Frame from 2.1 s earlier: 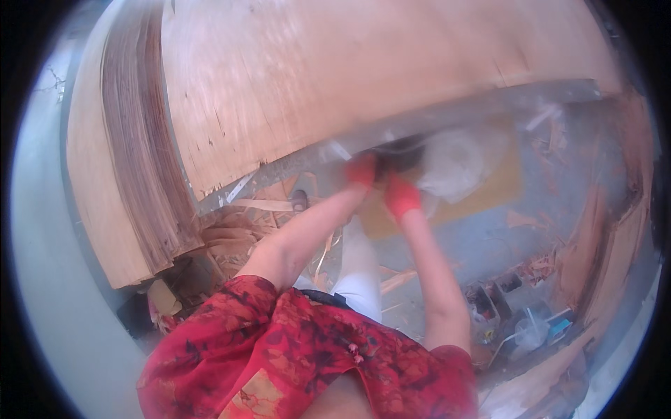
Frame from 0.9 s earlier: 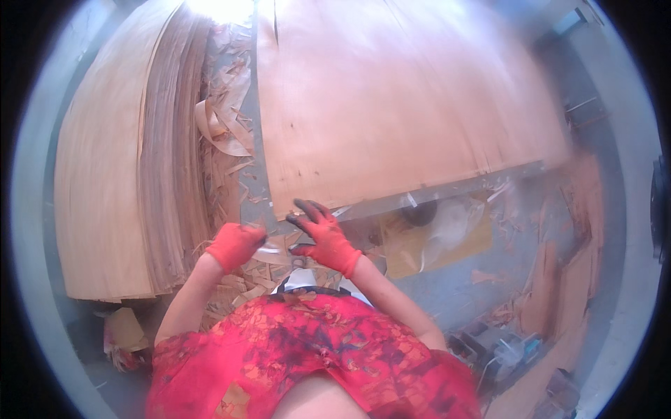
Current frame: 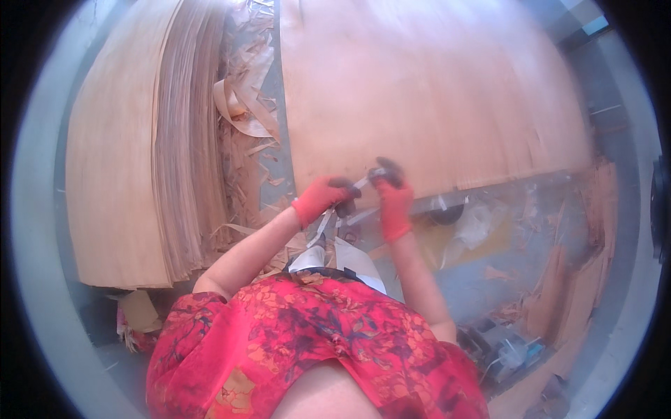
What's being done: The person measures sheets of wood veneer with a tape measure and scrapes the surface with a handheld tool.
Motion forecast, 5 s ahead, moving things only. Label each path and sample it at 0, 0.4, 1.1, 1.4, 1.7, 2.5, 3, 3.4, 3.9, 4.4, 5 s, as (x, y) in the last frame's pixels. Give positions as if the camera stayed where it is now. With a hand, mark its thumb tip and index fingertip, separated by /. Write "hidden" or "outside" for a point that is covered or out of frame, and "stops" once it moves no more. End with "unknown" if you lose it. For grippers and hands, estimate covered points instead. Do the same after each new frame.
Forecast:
white tape strip: (333, 213) (377, 168) (355, 151) (355, 153) (358, 157) (364, 143) (359, 151) (356, 156) (345, 138) (358, 127) (365, 130)
left hand: (353, 190)/(357, 195) (387, 151)/(387, 155) (385, 147)/(383, 152) (386, 145)/(383, 151) (386, 145)/(384, 152) (381, 143)/(378, 149) (377, 145)/(375, 151) (378, 147)/(375, 152) (346, 113)/(344, 118) (357, 154)/(362, 150) (364, 221)/(377, 215)
right hand: (374, 175)/(378, 164) (412, 160)/(411, 145) (419, 168)/(425, 151) (411, 178)/(419, 163) (394, 161)/(395, 141) (432, 200)/(443, 197) (397, 159)/(399, 141) (394, 143)/(414, 127) (398, 141)/(425, 124) (426, 185)/(443, 183) (425, 200)/(440, 200)

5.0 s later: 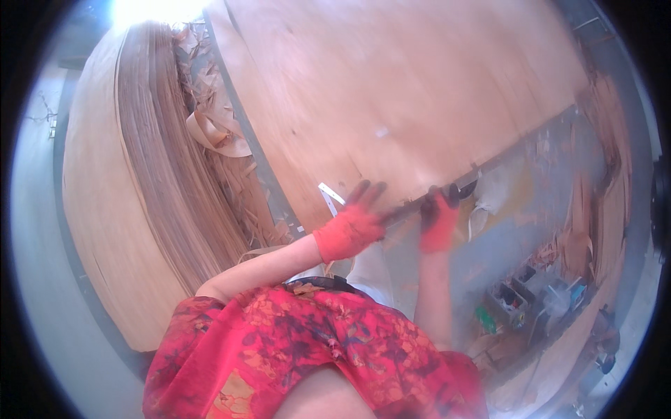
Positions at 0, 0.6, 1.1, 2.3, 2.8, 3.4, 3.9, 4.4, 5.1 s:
white tape strip: (329, 194) (326, 198) (327, 191) (338, 196) (336, 196) (328, 202) (323, 200) (315, 207) (318, 231)
large wood veneer sheet: (388, 73) (398, 75) (412, 72) (411, 57) (408, 55) (402, 44) (409, 68) (394, 69) (387, 73)
left hand: (375, 234)/(387, 225) (385, 235)/(382, 233) (395, 234)/(398, 221) (396, 245)/(414, 224) (389, 251)/(405, 234) (395, 252)/(403, 237) (385, 247)/(385, 239) (367, 251)/(371, 239) (361, 177)/(357, 171)
right hand: (434, 190)/(451, 181) (446, 185)/(455, 169) (398, 173)/(395, 162) (428, 145)/(434, 140) (430, 151)/(436, 145) (430, 157)/(436, 151) (384, 181)/(385, 170) (409, 262)/(395, 254) (387, 165)/(404, 134)

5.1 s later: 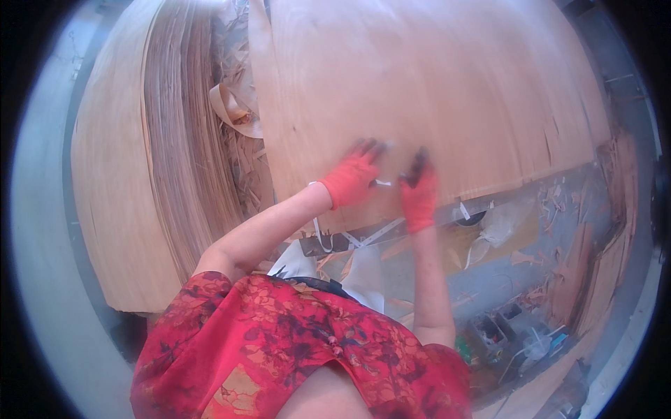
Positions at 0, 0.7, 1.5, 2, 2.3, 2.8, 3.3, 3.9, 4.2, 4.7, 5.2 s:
white tape strip: (318, 228) (318, 226) (317, 220) (240, 211) (201, 174) (181, 146) (212, 61) outside outside outside outside
left hand: (373, 183)/(370, 176) (370, 178)/(369, 172) (374, 171)/(372, 166) (155, 177)/(161, 172) (151, 167)/(158, 165) (183, 130)/(187, 131) (209, 45)/(215, 46) outside outside stops
right hand: (401, 176)/(425, 149) (432, 152)/(448, 130) (399, 162)/(399, 138) (394, 166)/(386, 149) (404, 166)/(399, 156) (408, 173)/(413, 156) (404, 178)/(417, 167) (393, 103)/(408, 105) outside outside outside

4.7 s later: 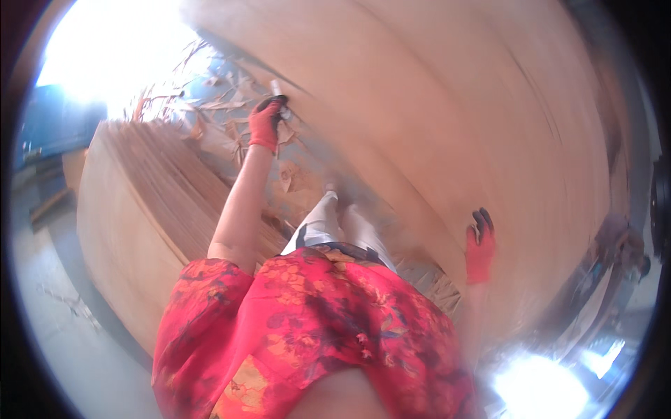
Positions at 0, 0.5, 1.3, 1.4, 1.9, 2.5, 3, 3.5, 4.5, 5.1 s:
white tape strip: (282, 111) (277, 119) (275, 109) (275, 108) (273, 100) (286, 114) (277, 134) (342, 153) (269, 153) (242, 108)
left hand: (279, 100)/(280, 96) (261, 89)/(266, 87) (258, 96)/(263, 91) (247, 92)/(253, 89) (272, 95)/(275, 93) (276, 99)/(279, 96) (265, 125)/(268, 121) (352, 136)/(354, 141) (271, 128)/(275, 131) (241, 93)/(248, 95)
right hand: (469, 230)/(475, 216) (432, 238)/(448, 224) (476, 278)/(492, 278) (473, 266)/(492, 263) (408, 205)/(417, 184) (367, 161)/(369, 134) (369, 159)/(367, 137) (368, 158)/(367, 132) (359, 147)/(351, 126) (274, 84)/(264, 50)

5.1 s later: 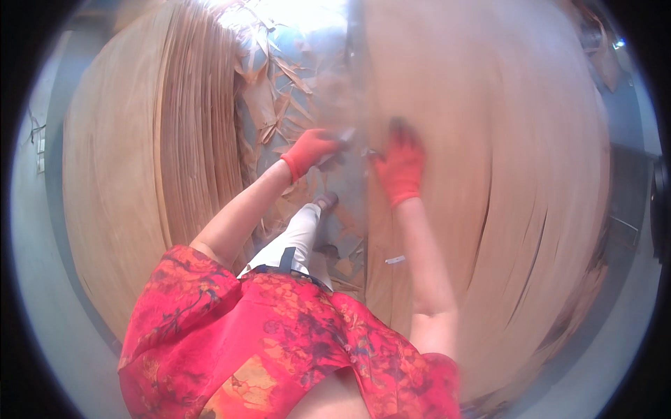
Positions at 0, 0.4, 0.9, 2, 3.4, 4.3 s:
white tape strip: (331, 154) (352, 141) (358, 135) (345, 226) (353, 212) (372, 326)
left hand: (343, 141)/(347, 146) (367, 128)/(368, 132) (376, 121)/(373, 122) (383, 212)/(384, 214) (346, 214)/(345, 217) (383, 327)/(381, 326)
right hand: (372, 154)/(396, 121) (373, 157)/(396, 123) (372, 155)/(383, 114) (383, 240)/(415, 221) (394, 231)/(398, 210) (385, 325)/(396, 320)

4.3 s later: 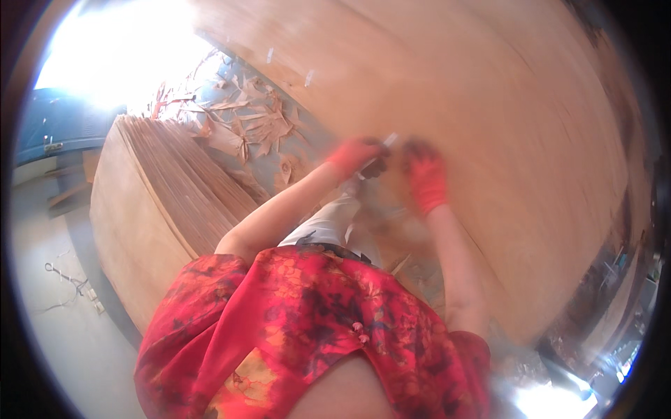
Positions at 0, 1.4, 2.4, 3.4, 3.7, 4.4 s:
white tape strip: (373, 159) (362, 207) (434, 236) (414, 255) (470, 273) (465, 265)
left hand: (383, 149)/(385, 154) (374, 207)/(373, 209) (450, 213)/(446, 215) (435, 254)/(431, 253) (475, 277)/(470, 275) (477, 268)/(472, 269)
right hand: (408, 166)/(405, 145) (422, 210)/(428, 190) (457, 228)/(469, 212) (474, 264)/(488, 249) (483, 273)/(498, 262) (482, 269)/(486, 260)

